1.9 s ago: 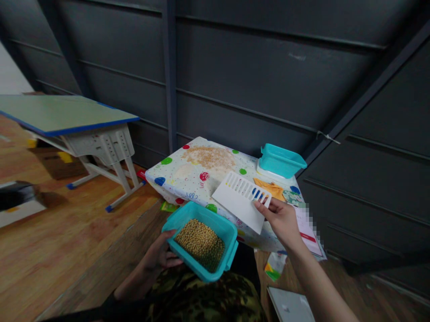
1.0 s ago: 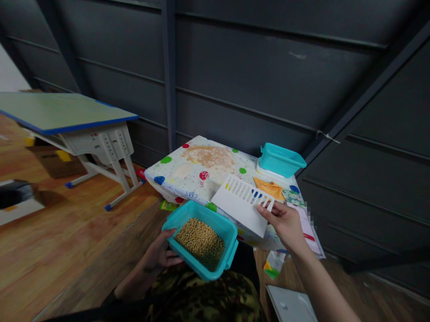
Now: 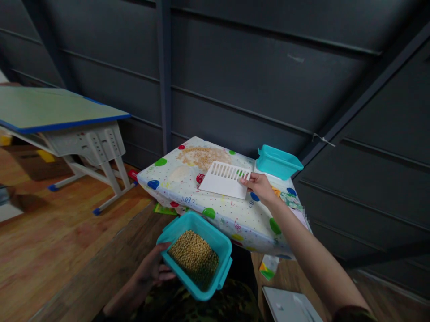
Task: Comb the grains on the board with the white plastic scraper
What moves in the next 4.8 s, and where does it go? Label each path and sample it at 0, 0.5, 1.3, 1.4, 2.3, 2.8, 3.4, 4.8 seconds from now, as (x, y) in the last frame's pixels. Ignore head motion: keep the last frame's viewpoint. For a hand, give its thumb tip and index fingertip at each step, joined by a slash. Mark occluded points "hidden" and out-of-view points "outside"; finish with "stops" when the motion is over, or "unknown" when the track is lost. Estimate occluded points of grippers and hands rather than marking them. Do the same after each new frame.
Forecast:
white slotted plastic scraper: (226, 180) (221, 163) (219, 161) (219, 161) (216, 171) (219, 164) (215, 163) (229, 166)
teal plastic container of soybeans: (194, 254) (204, 250) (205, 255) stops
left hand: (173, 244)/(172, 244) (183, 232)/(187, 238) (183, 236)/(188, 242) stops
right hand: (236, 179)/(240, 181) (230, 163)/(233, 164) (227, 161)/(229, 162) (227, 162)/(229, 163) (226, 172)/(229, 176) (228, 164)/(235, 170) (226, 164)/(230, 168) (239, 167)/(241, 168)

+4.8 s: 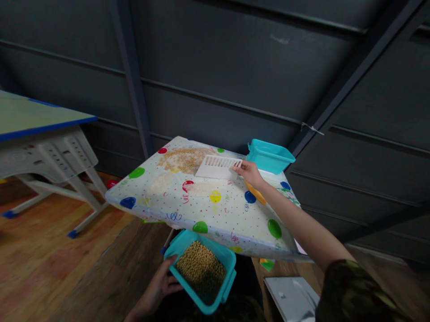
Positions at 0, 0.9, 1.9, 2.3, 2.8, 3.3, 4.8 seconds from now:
white slotted plastic scraper: (218, 168) (200, 166) (217, 174) (210, 186) (195, 174) (204, 163) (192, 197)
right hand: (230, 168)/(232, 168) (210, 165)/(213, 165) (231, 175)/(233, 178) (229, 190)/(226, 192) (212, 176)/(216, 177) (212, 164)/(219, 164) (206, 217)/(201, 202)

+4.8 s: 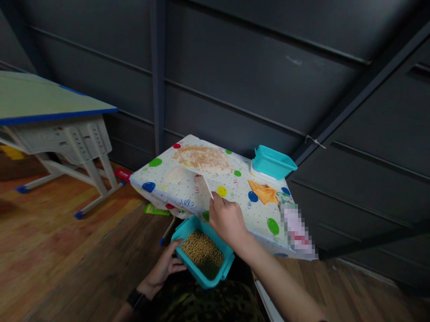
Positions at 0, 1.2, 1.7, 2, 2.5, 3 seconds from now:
white slotted plastic scraper: (204, 189) (201, 177) (184, 180) (173, 167) (211, 159) (223, 168)
right hand: (215, 207)/(211, 194) (214, 180)/(215, 180) (197, 181)/(200, 179) (184, 169)/(189, 167) (217, 163)/(220, 162) (228, 170)/(233, 170)

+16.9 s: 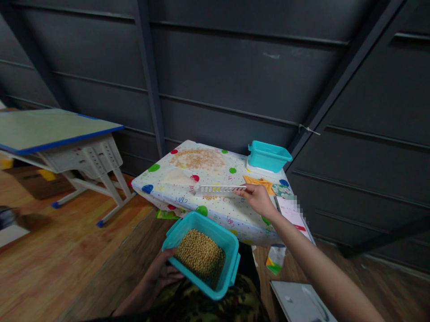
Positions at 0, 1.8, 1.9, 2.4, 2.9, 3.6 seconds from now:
white slotted plastic scraper: (220, 191) (220, 194) (222, 195) (223, 190) (221, 190) (216, 199)
left hand: (174, 251)/(175, 251) (175, 245)/(177, 244) (174, 243)/(177, 243) (173, 240)/(174, 241) stops
right hand: (235, 191)/(237, 198) (234, 193)/(243, 204) (234, 197)/(244, 207) (234, 191)/(243, 202) (233, 193)/(240, 202) (230, 201)/(238, 210)

